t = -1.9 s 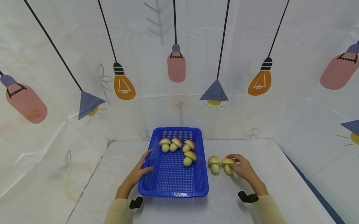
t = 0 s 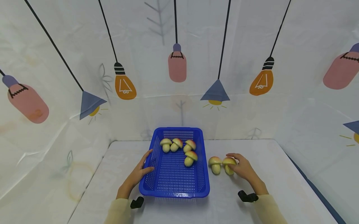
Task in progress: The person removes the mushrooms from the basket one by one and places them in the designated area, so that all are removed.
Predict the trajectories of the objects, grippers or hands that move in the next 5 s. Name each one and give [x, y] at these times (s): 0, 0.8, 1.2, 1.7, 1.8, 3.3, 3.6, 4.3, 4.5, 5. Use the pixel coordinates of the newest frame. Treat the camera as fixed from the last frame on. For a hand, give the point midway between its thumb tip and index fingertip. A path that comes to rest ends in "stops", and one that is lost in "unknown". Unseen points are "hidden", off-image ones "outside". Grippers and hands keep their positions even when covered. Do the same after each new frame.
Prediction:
yellow toy mushroom with reddish cap: [191, 158] [191, 158] [191, 158] [191, 158] [191, 158] [191, 158] [186, 158] [182, 166] [180, 167] [179, 169]
right hand: [230, 163] [221, 149] [211, 147] [196, 148] [194, 148] [180, 156] [178, 158] [174, 162] [175, 165] [176, 167]

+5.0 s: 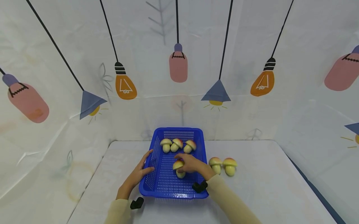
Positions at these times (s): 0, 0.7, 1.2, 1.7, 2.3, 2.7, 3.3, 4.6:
yellow toy mushroom with reddish cap: [179, 169] [180, 170] [179, 170] [179, 170] [179, 168] [180, 166] [183, 163] [194, 157]
right hand: [176, 168] [176, 170] [176, 170] [176, 169] [176, 167] [176, 165] [180, 161] [192, 154]

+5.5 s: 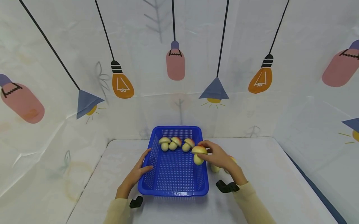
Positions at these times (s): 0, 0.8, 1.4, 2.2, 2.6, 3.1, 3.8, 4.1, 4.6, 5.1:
yellow toy mushroom with reddish cap: [199, 154] [209, 155] [221, 156] [239, 158] [245, 160] [246, 163] [245, 165] stops
right hand: [198, 152] [210, 152] [222, 153] [241, 155] [246, 157] [246, 161] [245, 163] stops

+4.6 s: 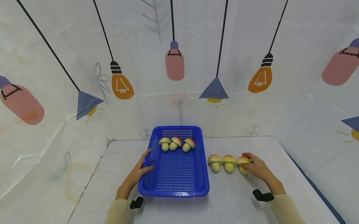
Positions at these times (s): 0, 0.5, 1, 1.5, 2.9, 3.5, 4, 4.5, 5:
right hand: [244, 162] [244, 162] [244, 162] [243, 162] [241, 158] [227, 145] [207, 141] [194, 140] [184, 142]

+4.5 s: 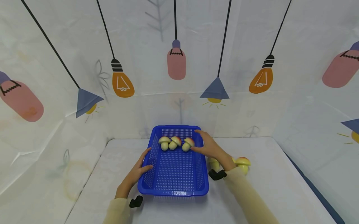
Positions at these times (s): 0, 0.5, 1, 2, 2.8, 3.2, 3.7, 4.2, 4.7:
yellow toy mushroom with reddish cap: [188, 144] [188, 144] [186, 144] [182, 153] [179, 155] [177, 158] [177, 158] [177, 156] [181, 156]
right hand: [194, 140] [184, 142] [181, 142] [178, 150] [178, 154] [176, 156] [175, 157] [175, 154] [180, 155]

